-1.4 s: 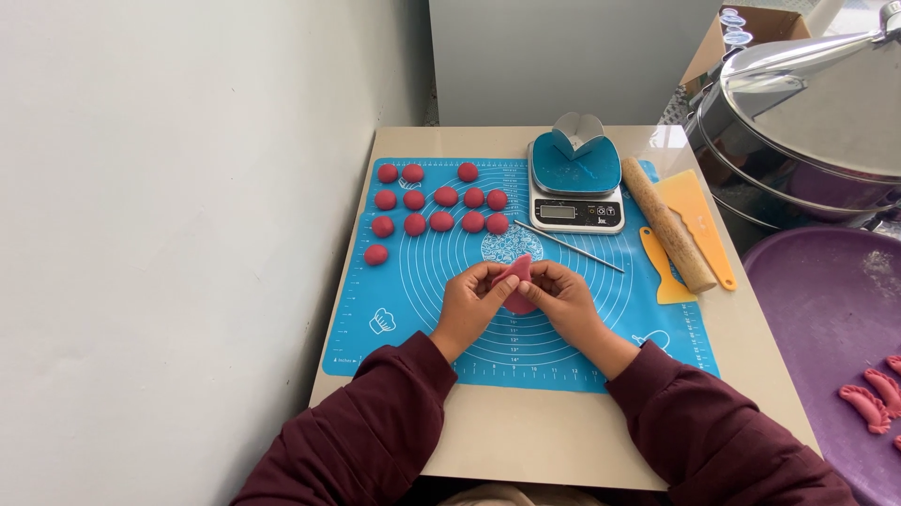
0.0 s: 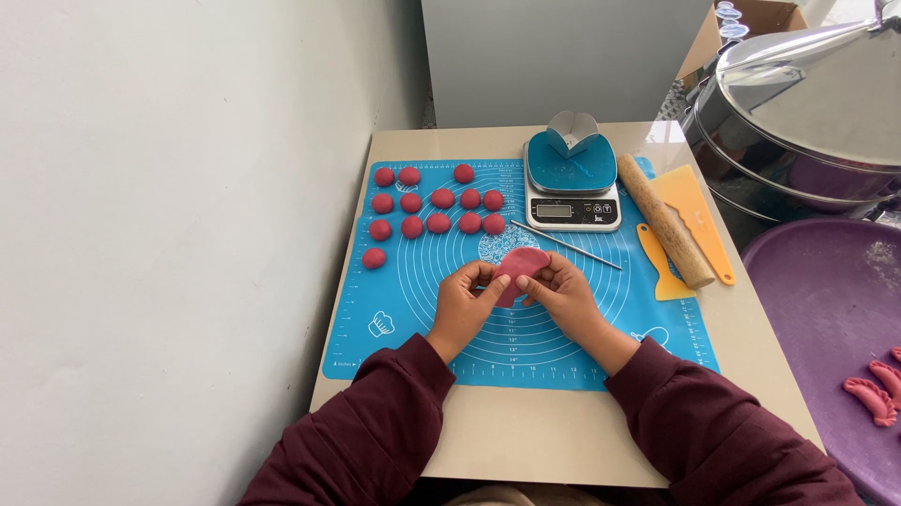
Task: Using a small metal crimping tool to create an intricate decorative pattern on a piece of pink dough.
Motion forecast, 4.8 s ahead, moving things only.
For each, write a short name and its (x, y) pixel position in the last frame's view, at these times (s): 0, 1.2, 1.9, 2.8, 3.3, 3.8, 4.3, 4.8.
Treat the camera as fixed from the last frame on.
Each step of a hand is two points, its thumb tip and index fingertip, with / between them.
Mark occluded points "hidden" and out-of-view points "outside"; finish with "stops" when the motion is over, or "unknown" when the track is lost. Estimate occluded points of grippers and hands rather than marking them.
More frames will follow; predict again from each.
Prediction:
left hand: (508, 276)/(507, 276) (508, 274)/(507, 282) (514, 274)/(511, 271) (513, 282)/(508, 261) (506, 271)/(503, 259) (493, 264)/(506, 260) (491, 266)/(510, 259) (521, 286)/(524, 267)
right hand: (516, 279)/(519, 261) (512, 290)/(513, 274) (521, 276)/(521, 262) (552, 249)/(533, 253) (536, 264)/(518, 271) (521, 274)/(510, 275) (526, 270)/(513, 270) (531, 270)/(515, 266)

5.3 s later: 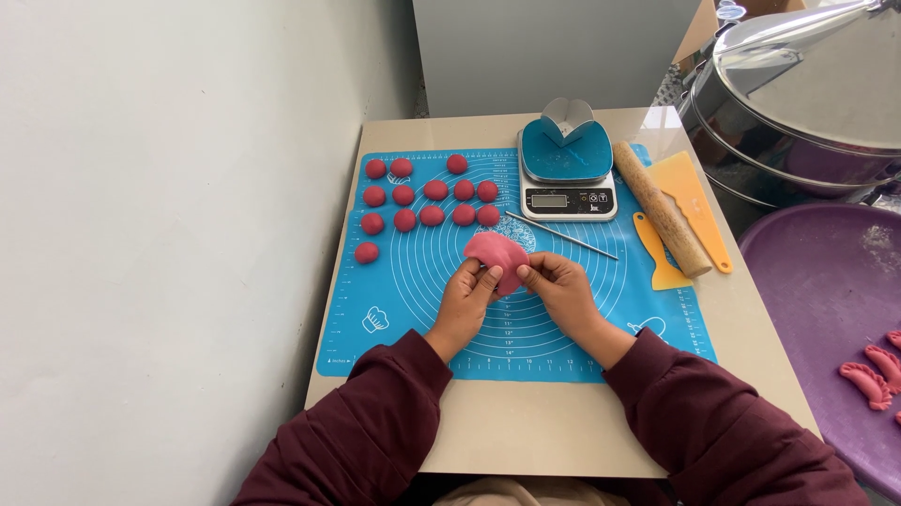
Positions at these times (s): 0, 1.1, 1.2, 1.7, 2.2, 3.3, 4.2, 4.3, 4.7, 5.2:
folded half-moon piece of pink dough: (500, 259) (503, 264) (503, 263) (507, 266) (513, 280) (522, 286) (523, 299) stops
left hand: (496, 268)/(503, 254) (506, 275)/(510, 260) (505, 276)/(510, 261) (506, 274)/(511, 262) (508, 275)/(511, 260) (522, 296)/(519, 274) (528, 298)/(529, 285) stops
right hand: (520, 266)/(514, 266) (527, 259)/(525, 264) (527, 258)/(526, 265) (526, 258)/(522, 263) (526, 253)/(521, 266) (530, 246)/(518, 265) (526, 255)/(519, 270) (531, 250)/(516, 267) stops

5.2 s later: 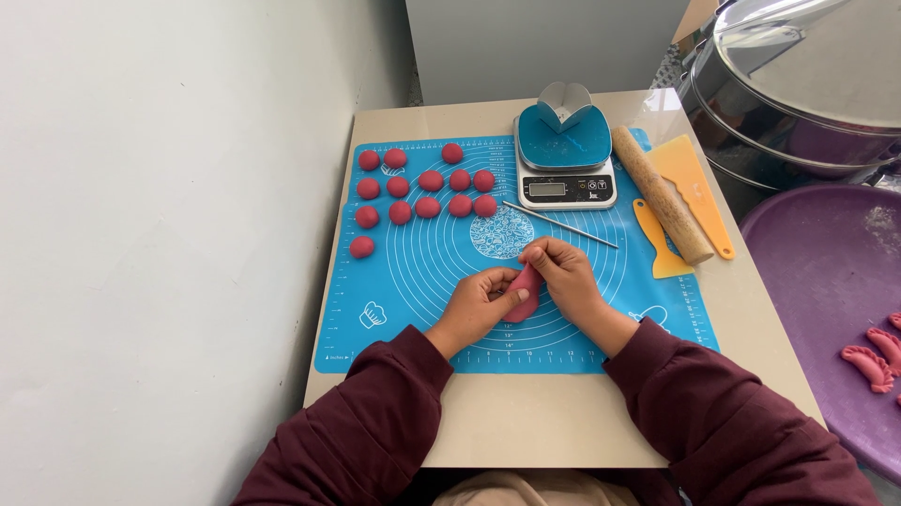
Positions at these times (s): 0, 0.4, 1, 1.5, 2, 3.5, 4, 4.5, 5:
folded half-moon piece of pink dough: (524, 291) (524, 289) (523, 287) (525, 289) (525, 287) (523, 287) (521, 285) (515, 275) (515, 273)

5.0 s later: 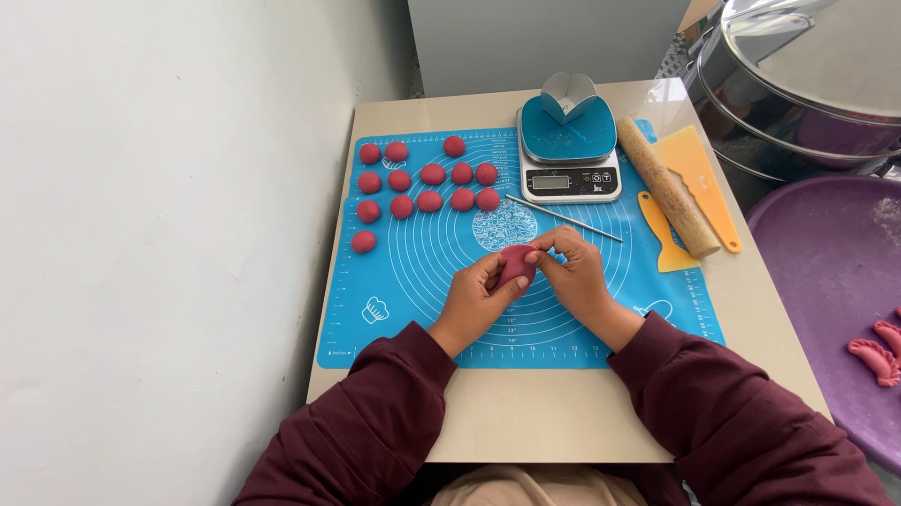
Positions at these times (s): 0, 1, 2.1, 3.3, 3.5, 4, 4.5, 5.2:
folded half-moon piece of pink dough: (518, 267) (516, 263) (513, 258) (512, 260) (510, 260) (504, 254) stops
left hand: (527, 280)/(524, 265) (519, 276)/(515, 267) (519, 275)/(516, 263) (505, 260)/(518, 264) (489, 251)/(514, 260) (510, 263)/(511, 252) stops

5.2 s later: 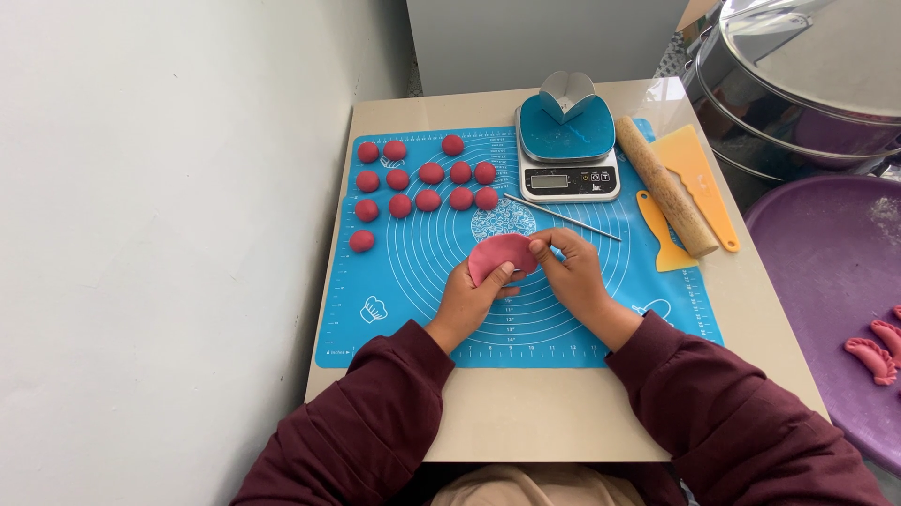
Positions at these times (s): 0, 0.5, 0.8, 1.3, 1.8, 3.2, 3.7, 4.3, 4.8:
folded half-moon piece of pink dough: (503, 256) (506, 260) (502, 253) (504, 254) (507, 257) (523, 274) (527, 277) (528, 280) (528, 289)
left hand: (512, 265)/(514, 251) (518, 271)/(518, 254) (508, 260)/(507, 249) (500, 256)/(507, 252) (517, 269)/(510, 250) (518, 273)/(522, 264) (533, 286)/(530, 266) (533, 292)/(533, 267) (534, 293)/(534, 272)

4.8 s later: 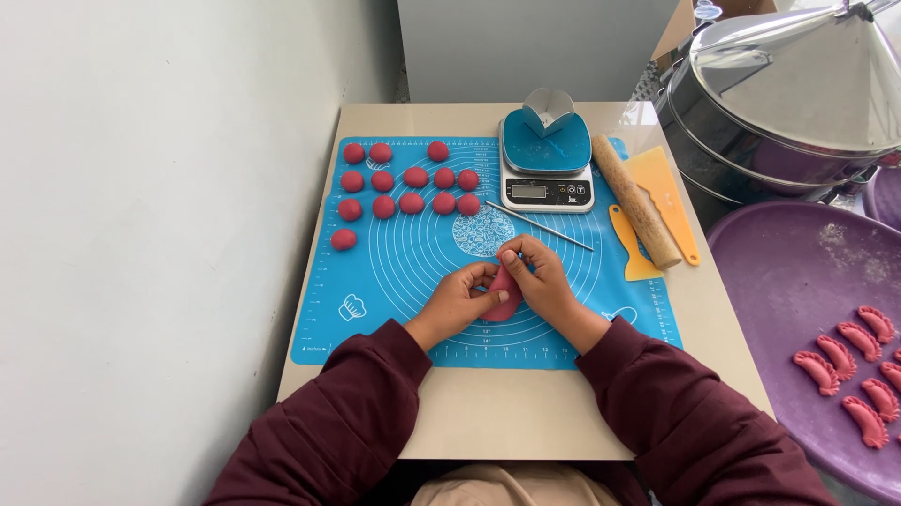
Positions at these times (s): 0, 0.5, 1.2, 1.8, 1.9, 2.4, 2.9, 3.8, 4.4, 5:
folded half-moon piece of pink dough: (504, 290) (505, 288) (517, 266) stops
left hand: (510, 294)/(511, 274) (509, 292)/(511, 278) (522, 257)/(524, 251) (519, 253)/(524, 247) (518, 253)/(523, 247) (518, 254)/(524, 245) (523, 267)/(529, 253) (522, 263)/(528, 250) (521, 256)/(528, 251) (522, 264)/(528, 247)
right hand: (504, 246)/(496, 258) (506, 240)/(497, 257) (522, 220)/(516, 231) (518, 230)/(518, 226) (522, 225)/(521, 230) (524, 220)/(518, 229) (532, 219)/(513, 227) (525, 221)/(513, 221) (522, 224)/(515, 227) (524, 225)/(518, 237)

